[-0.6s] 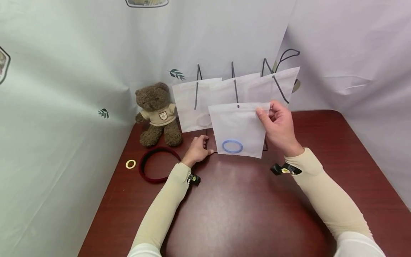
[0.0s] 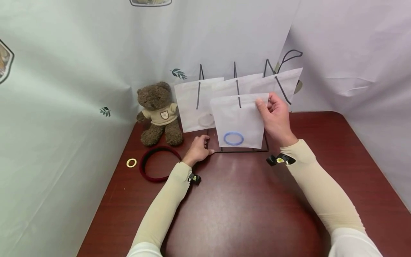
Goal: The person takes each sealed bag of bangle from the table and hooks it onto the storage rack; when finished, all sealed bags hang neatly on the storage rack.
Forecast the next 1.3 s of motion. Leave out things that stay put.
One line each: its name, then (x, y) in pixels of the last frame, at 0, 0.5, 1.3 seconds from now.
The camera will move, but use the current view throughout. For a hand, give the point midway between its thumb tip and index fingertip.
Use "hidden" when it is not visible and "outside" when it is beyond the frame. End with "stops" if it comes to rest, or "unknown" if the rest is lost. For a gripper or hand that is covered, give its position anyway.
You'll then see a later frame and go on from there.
white sealed bag with blue bangle: (240, 121) (238, 114) (237, 109)
right hand: (255, 99) (253, 91) (254, 90)

